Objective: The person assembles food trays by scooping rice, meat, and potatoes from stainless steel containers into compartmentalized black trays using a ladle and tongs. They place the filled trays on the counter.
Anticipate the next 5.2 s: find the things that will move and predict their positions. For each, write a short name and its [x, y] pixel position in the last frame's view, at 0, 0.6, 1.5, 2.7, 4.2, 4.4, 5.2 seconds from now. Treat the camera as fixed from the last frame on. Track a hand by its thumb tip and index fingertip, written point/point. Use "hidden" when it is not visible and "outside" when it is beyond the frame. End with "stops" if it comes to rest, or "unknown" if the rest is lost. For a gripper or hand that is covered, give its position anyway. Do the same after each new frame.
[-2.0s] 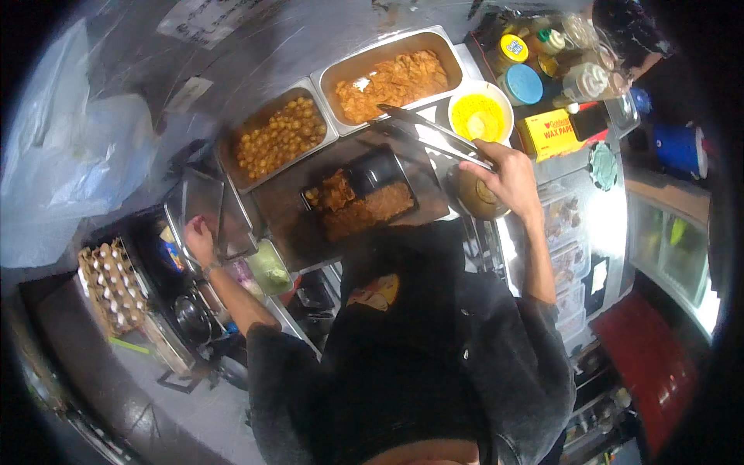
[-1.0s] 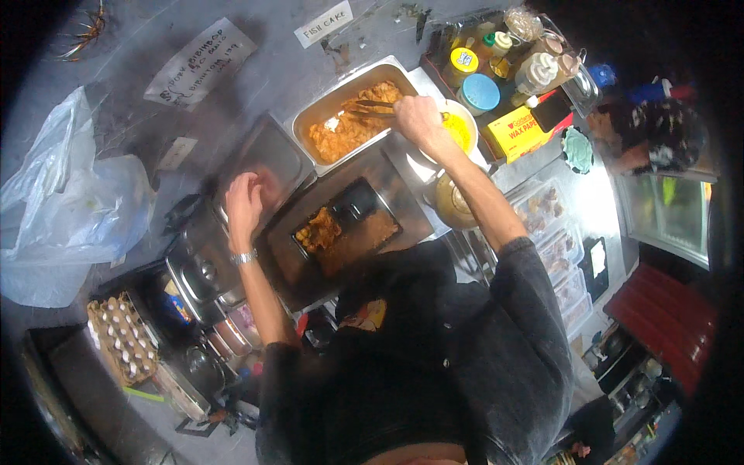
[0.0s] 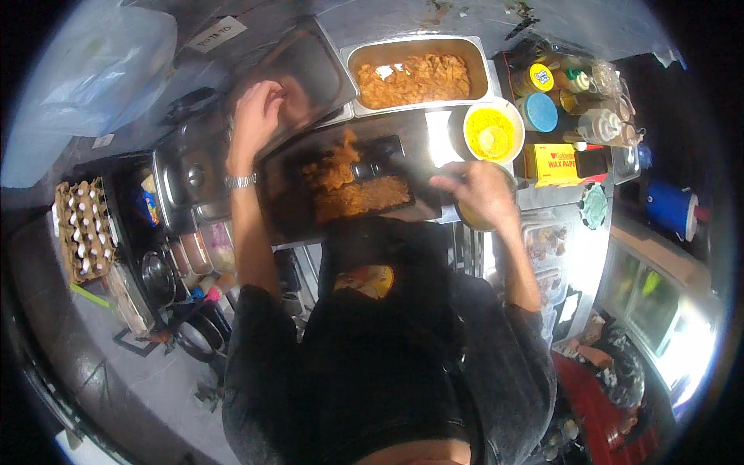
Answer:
metal tongs with black tips: [401, 170] [381, 180] [397, 181] [398, 165] hidden hidden hidden
black compartment tray with brown rice and fish cake: [358, 180] [358, 180] [358, 180] [358, 180] [352, 174] [363, 209] [474, 421]
stainless steel pan lid: [288, 88] [296, 81] [381, 87] [417, 82] stops
stainless steel pan lid: [195, 176] [195, 176] [195, 176] [279, 110] [288, 136] stops
left hand: [278, 99]/[277, 88] [288, 95]/[287, 85] [384, 95]/[386, 85] [304, 98]/[307, 89] [312, 174]/[307, 171] [313, 199]/[309, 189] [498, 390]/[502, 379]
right hand: [436, 182]/[449, 175] [399, 195]/[421, 193] [415, 204]/[435, 196] [417, 207]/[434, 192] [400, 152]/[405, 161] [408, 193]/[413, 192] [461, 428]/[465, 413]

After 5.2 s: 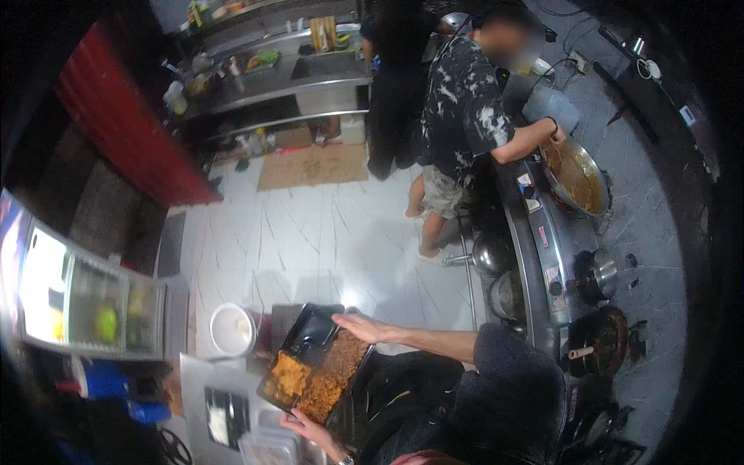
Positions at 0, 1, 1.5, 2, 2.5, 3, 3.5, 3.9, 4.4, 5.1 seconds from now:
black compartment tray with brown rice and fish cake: [315, 363] [284, 190] [287, 291] [232, 416] outside outside outside outside hidden hidden
black compartment tray with white rice: [228, 418] [228, 418] [228, 418] [228, 418] [228, 418] [228, 418] [252, 400] [210, 377] outside outside
left hand: [290, 412]/[287, 408] [362, 286]/[361, 294] [415, 315]/[412, 318] [464, 358]/[461, 357] [470, 421]/[464, 419] [451, 462]/[449, 462] [429, 459]/[417, 464] outside outside outside
right hand: [334, 317]/[329, 317] [298, 149]/[301, 158] [271, 241]/[277, 259] [214, 353]/[221, 365] [198, 439]/[215, 438] [243, 457]/[254, 450] [253, 377]/[250, 367] [201, 348]/[196, 335] outside outside

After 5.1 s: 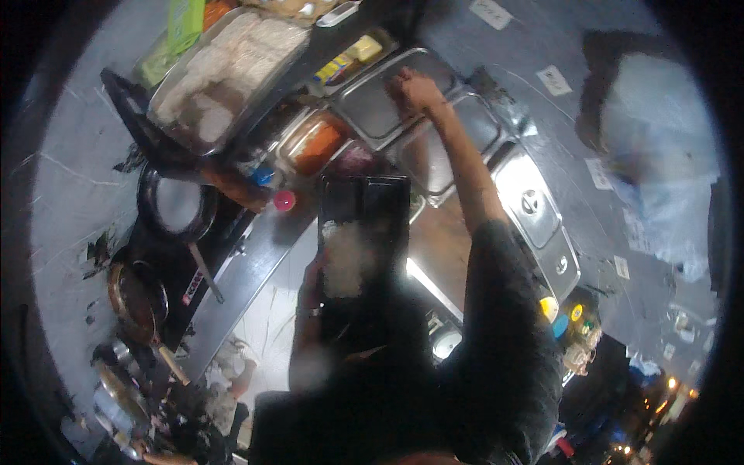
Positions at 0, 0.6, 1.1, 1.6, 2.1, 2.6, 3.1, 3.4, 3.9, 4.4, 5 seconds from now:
metal tongs with black tips: hidden [232, 195] [255, 172] [286, 143] [266, 153] [397, 162] [408, 105] [394, 108] [391, 105] [404, 111] [435, 87]
black compartment tray with white rice: [363, 244] [350, 243] [338, 248] [341, 235] [331, 223] [348, 217] [344, 218] [341, 219] [337, 221] [342, 208] [355, 185]
stainless steel pan lid: [393, 95] [443, 140] [457, 143] stops
left hand: [320, 251]/[340, 247] [313, 262]/[331, 259] [311, 248]/[330, 246] [311, 242]/[332, 238] [304, 230]/[325, 224] [310, 228]/[333, 222] unknown
right hand: [402, 99]/[392, 85] [444, 143]/[439, 119] [269, 136]/[269, 129] [334, 152]/[317, 110] [288, 148]/[299, 137] [418, 172]/[419, 148] [423, 115]/[421, 115] [416, 120]/[419, 117] [401, 113]/[412, 101] [408, 123]/[420, 109] [453, 100]/[472, 94]

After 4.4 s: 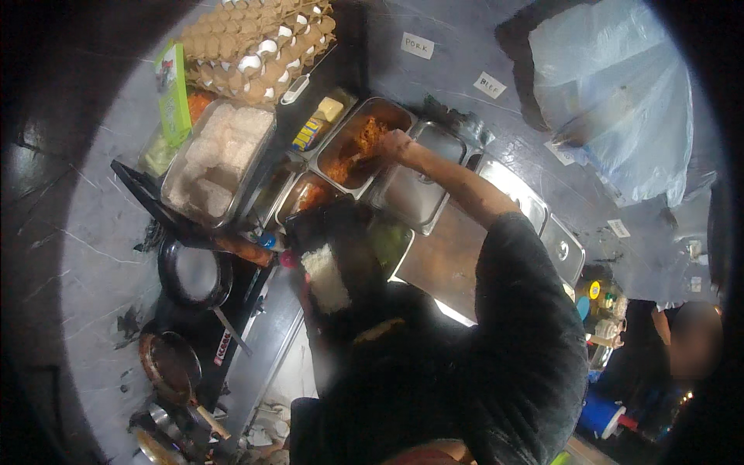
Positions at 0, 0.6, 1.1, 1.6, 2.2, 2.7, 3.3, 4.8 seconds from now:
metal tongs with black tips: [370, 159] [383, 132] [391, 129] [370, 173] [371, 191] [371, 187] [375, 192] [380, 135]
black compartment tray with white rice: [337, 258] [345, 235] [360, 196] [360, 200] [366, 202] [365, 206] [370, 210] [370, 260]
left hand: [307, 277]/[321, 266] [311, 251]/[328, 242] [330, 203]/[343, 199] [335, 214]/[344, 212] [338, 218]/[350, 213] [337, 223]/[351, 220] [345, 226]/[358, 225] [330, 276]/[349, 269]
right hand: [377, 168]/[384, 153] [404, 137]/[420, 125] [417, 136]/[432, 125] [405, 175]/[427, 162] [398, 196]/[414, 185] [397, 194]/[410, 181] [405, 203]/[418, 192] [388, 139]/[397, 135]

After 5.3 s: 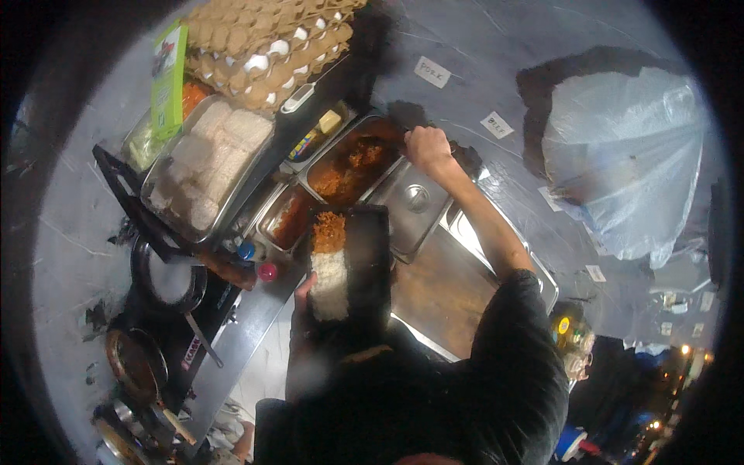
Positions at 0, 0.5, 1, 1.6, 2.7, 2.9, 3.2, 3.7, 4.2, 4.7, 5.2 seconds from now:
metal tongs with black tips: [389, 146] [429, 146] [392, 195] [379, 199] [376, 209] [377, 218] [391, 213] [365, 160] [352, 173] [359, 172] [366, 163]
black compartment tray with white rice: [349, 265] [361, 222] [366, 226] [358, 233] [357, 231] [358, 233] [352, 239] [341, 250] [330, 262] [324, 259] [324, 260]
left hand: [308, 273]/[321, 267] [327, 224]/[341, 221] [332, 227]/[348, 223] [328, 240]/[344, 238] [328, 248]/[341, 240] [330, 246]/[343, 241] unknown
right hand: [400, 151]/[414, 146] [446, 166]/[468, 160] [420, 212]/[437, 205] [410, 216]/[429, 210] [416, 235]/[419, 234] [415, 239]/[418, 239] [415, 238]/[430, 239] [376, 163]/[378, 159] [368, 173]/[373, 172] [372, 173]/[375, 171] [380, 167]/[382, 166]

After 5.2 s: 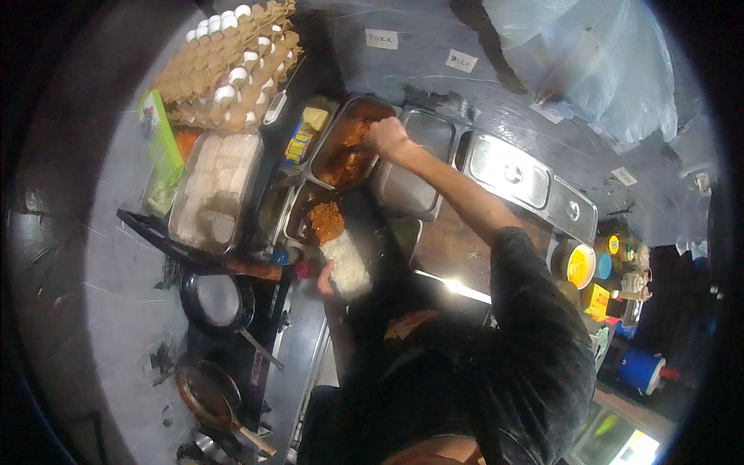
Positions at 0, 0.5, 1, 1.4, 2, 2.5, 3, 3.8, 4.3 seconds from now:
metal tongs with black tips: [363, 144] [384, 182] [418, 187] [531, 246] [566, 396] [573, 387] [579, 296] [477, 159] [382, 148]
black compartment tray with white rice: [355, 244] [372, 223] [394, 227] [467, 261] [548, 346] [533, 335] [499, 243] stops
stainless steel pan lid: [510, 172] [510, 172] [510, 172] [510, 172] [510, 172] [510, 172] [510, 172] [504, 166] [427, 156]
stainless steel pan lid: [418, 163] [418, 163] [418, 163] [418, 163] [418, 163] [418, 163] [418, 163] [356, 142] [367, 122]
left hand: [327, 263]/[341, 251] [344, 240]/[360, 232] [359, 240]/[378, 232] [437, 240]/[448, 250] [558, 320]/[552, 333] [521, 325]/[524, 325] [477, 254]/[464, 253] [352, 141]/[345, 141] [378, 180]/[367, 178]
right hand: [376, 143]/[378, 141] [413, 185]/[430, 176] [444, 205]/[462, 200] [529, 271]/[537, 278] [555, 411]/[548, 405] [563, 413]/[565, 410] [575, 325]/[575, 320] [502, 179]/[501, 167] [425, 156]/[424, 152]

